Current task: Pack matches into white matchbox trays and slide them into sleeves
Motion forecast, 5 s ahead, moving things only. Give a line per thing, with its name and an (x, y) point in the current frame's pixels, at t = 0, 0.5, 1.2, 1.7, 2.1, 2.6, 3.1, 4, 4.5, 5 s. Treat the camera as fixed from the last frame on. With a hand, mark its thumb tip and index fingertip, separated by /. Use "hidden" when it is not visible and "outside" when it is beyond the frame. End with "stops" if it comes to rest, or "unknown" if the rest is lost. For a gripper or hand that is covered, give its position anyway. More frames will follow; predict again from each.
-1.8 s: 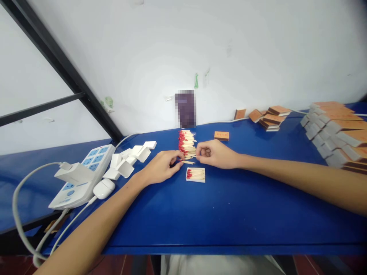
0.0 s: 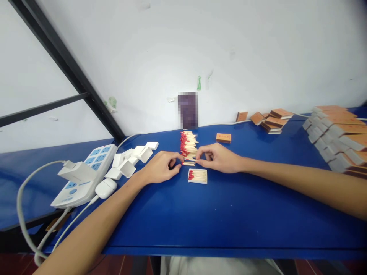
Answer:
small bunch of red-tipped matches: (189, 163) (192, 164) (188, 166) (188, 166) (188, 167) (188, 164) (188, 164) (193, 169) (194, 171) (194, 172)
left hand: (180, 166)/(184, 165) (185, 165)/(184, 165) (183, 168)/(181, 167) (184, 168)/(181, 168) (183, 169)/(180, 169) (183, 167)/(179, 168) (184, 167)/(179, 167) (189, 171)/(185, 170) stops
right hand: (199, 163)/(198, 163) (205, 167)/(204, 168) (206, 180)/(209, 179) (200, 177)/(203, 171) (201, 177)/(196, 171) (199, 168)/(196, 167) (202, 181)/(201, 171) (199, 179)/(201, 169) (202, 170)/(200, 169) (200, 167)/(202, 170)

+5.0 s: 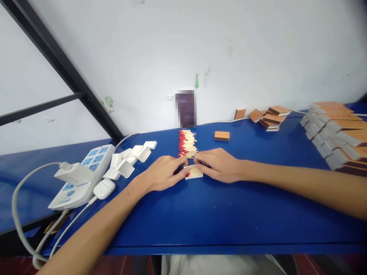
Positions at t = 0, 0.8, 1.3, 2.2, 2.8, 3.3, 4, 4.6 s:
orange matchbox sleeve: (222, 135) (215, 153) (208, 168) (213, 175) (216, 169) (218, 169) (207, 176) (221, 186)
left hand: (190, 170)/(186, 171) (194, 183)/(179, 175) (193, 182)/(179, 175) (192, 186)/(184, 178) (194, 186)/(186, 181) (192, 185)/(186, 181) (201, 192)/(190, 176) (199, 197)/(193, 175)
right hand: (199, 166)/(201, 169) (219, 142)/(216, 136) (222, 174)/(215, 182) (214, 183)/(207, 174) (217, 178)/(212, 172) (220, 178)/(214, 172) (212, 183)/(205, 179) (227, 187)/(218, 189)

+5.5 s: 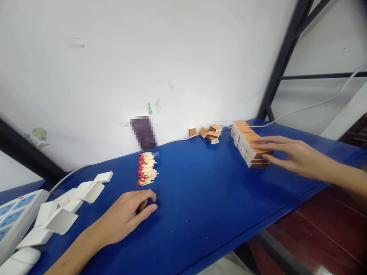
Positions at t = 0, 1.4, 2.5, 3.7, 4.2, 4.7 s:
empty white matchbox tray: (104, 177) (104, 177) (107, 178) (139, 189) (155, 222) (155, 222)
orange matchbox sleeve: (193, 132) (193, 132) (191, 132) hidden (176, 161) (176, 161)
left hand: (156, 205)/(154, 207) (102, 170)/(102, 172) (106, 182)/(106, 176) (132, 187)/(137, 191) (138, 194)/(147, 193) (132, 193)/(134, 199)
right hand: (266, 157)/(253, 149) (210, 155)/(209, 153) (186, 131)/(194, 130) (168, 171)/(168, 165) (155, 182)/(152, 182) (152, 186)/(150, 188)

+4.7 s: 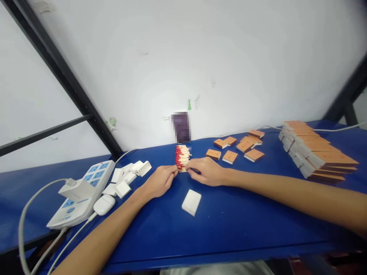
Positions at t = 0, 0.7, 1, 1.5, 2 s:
left hand: (173, 174)/(174, 179) (175, 173)/(169, 178) (175, 172)/(171, 180) (139, 171)/(137, 174) (98, 217)/(96, 217)

